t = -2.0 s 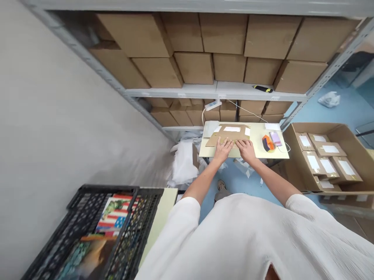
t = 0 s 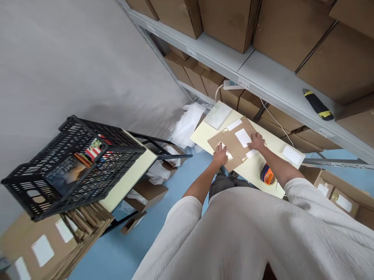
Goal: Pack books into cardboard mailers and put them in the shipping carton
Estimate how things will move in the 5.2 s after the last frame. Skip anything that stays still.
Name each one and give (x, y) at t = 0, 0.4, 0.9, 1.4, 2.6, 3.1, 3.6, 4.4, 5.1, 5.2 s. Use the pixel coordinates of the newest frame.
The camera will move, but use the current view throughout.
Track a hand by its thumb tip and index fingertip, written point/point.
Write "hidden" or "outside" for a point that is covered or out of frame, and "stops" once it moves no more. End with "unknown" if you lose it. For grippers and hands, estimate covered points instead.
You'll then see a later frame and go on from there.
small cardboard mailer box with white labels: (235, 143) (235, 143) (233, 141) (233, 137) (233, 138) (247, 130) (250, 133) (242, 135) (240, 137) (241, 139)
left hand: (226, 156)/(226, 147) (227, 154)/(226, 147) (220, 144)/(222, 139) (221, 132)/(224, 127) (218, 125)/(219, 122) (228, 116)/(230, 115) unknown
right hand: (247, 143)/(250, 136) (248, 142)/(251, 136) (247, 144)/(252, 137) (245, 149)/(250, 146) (249, 148)/(256, 147) (268, 140)/(278, 140) (281, 142)/(271, 137) (265, 138)/(266, 134) (255, 142)/(259, 135) (251, 145)/(259, 135)

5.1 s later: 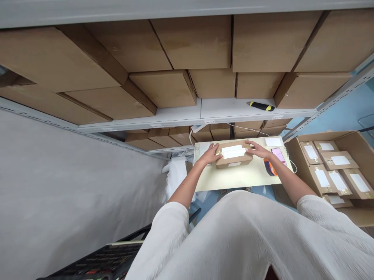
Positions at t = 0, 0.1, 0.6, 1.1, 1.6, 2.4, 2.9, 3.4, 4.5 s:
orange and blue tape dispenser: (271, 167) (271, 167) (271, 167) (271, 167) (271, 167) (271, 161) (243, 143) (245, 144) (241, 148)
left hand: (223, 156)/(219, 144) (224, 157)/(219, 144) (227, 157)/(222, 144) (226, 156)/(223, 145) (234, 161)/(236, 154) stops
right hand: (246, 149)/(244, 143) (245, 153)/(244, 143) (247, 154)/(247, 142) (246, 156)/(245, 144) (259, 158)/(260, 153) (269, 166)/(270, 166) (247, 145)/(248, 146) (246, 153)/(249, 147) (247, 154)/(247, 147)

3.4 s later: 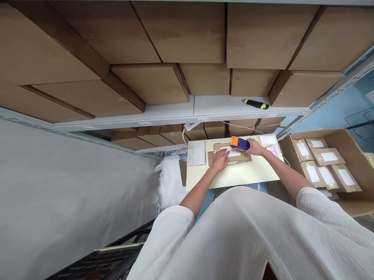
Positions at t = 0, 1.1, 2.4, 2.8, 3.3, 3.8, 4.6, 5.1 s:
orange and blue tape dispenser: (240, 143) (236, 148) (220, 151) (220, 151) (226, 151) (268, 146) (267, 146) (264, 150)
right hand: (240, 152)/(244, 145) (242, 153)/(242, 146) (239, 152)/(238, 147) (238, 152)/(238, 147) (243, 154)/(240, 148) (275, 151)/(272, 147) (264, 152)/(258, 147) (257, 158)/(258, 151)

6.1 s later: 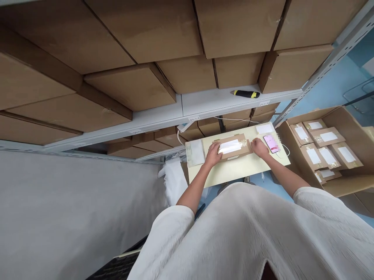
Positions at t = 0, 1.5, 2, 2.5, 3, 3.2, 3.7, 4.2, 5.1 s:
small cardboard mailer box with white labels: (232, 147) (227, 148) (226, 146) (231, 159) (228, 150) (228, 151) (229, 153) (229, 151) (228, 150)
left hand: (220, 153)/(221, 144) (217, 150)/(211, 143) (212, 148)/(203, 143) (209, 152)/(206, 148) (205, 147)/(205, 142) (212, 149)/(213, 147) (219, 164)/(217, 155) (221, 167)/(218, 144) (222, 160)/(217, 143)
right hand: (252, 143)/(252, 142) (239, 144)/(241, 140) (243, 139)/(245, 140) (247, 144)/(248, 136) (248, 140)/(244, 133) (245, 144)/(241, 143) (244, 152)/(242, 146) (239, 158)/(233, 136) (239, 159)/(233, 138)

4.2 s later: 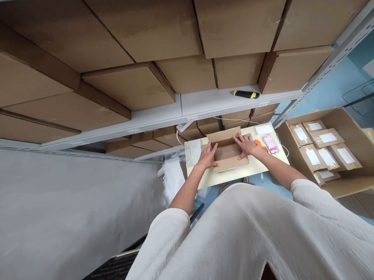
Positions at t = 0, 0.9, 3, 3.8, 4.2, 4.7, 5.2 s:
book wrapped in white foam: (193, 152) (193, 152) (186, 153) (232, 146) (228, 147) stops
left hand: (220, 167)/(217, 144) (221, 160)/(217, 143) (184, 158)/(175, 155) (223, 147)/(221, 141) (207, 140)/(206, 136) (220, 159)/(215, 144) (218, 152)/(214, 140)
right hand: (238, 159)/(233, 136) (238, 159)/(232, 138) (238, 159)/(233, 138) (240, 152)/(241, 131) (245, 142)/(244, 130) (243, 140)/(244, 130) (240, 137)/(241, 129)

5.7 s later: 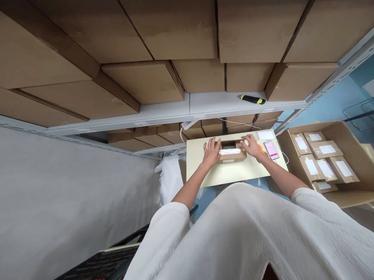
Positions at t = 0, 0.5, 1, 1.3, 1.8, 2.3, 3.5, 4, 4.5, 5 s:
orange and blue tape dispenser: (260, 152) (260, 151) (259, 152) (258, 146) (239, 136) hidden (242, 145) (235, 146) (230, 144) (227, 144)
left hand: (221, 154)/(221, 140) (222, 158)/(223, 148) (223, 160)/(222, 149) (223, 160)/(222, 149) (223, 159)/(222, 149) (223, 159)/(222, 148) (234, 143)/(228, 140) (220, 146)/(213, 141) (206, 149)/(199, 145) (208, 151)/(202, 148)
right hand: (241, 141)/(241, 135) (254, 153)/(255, 149) (259, 159)/(259, 157) (259, 150)/(259, 150) (244, 136)/(244, 136) unknown

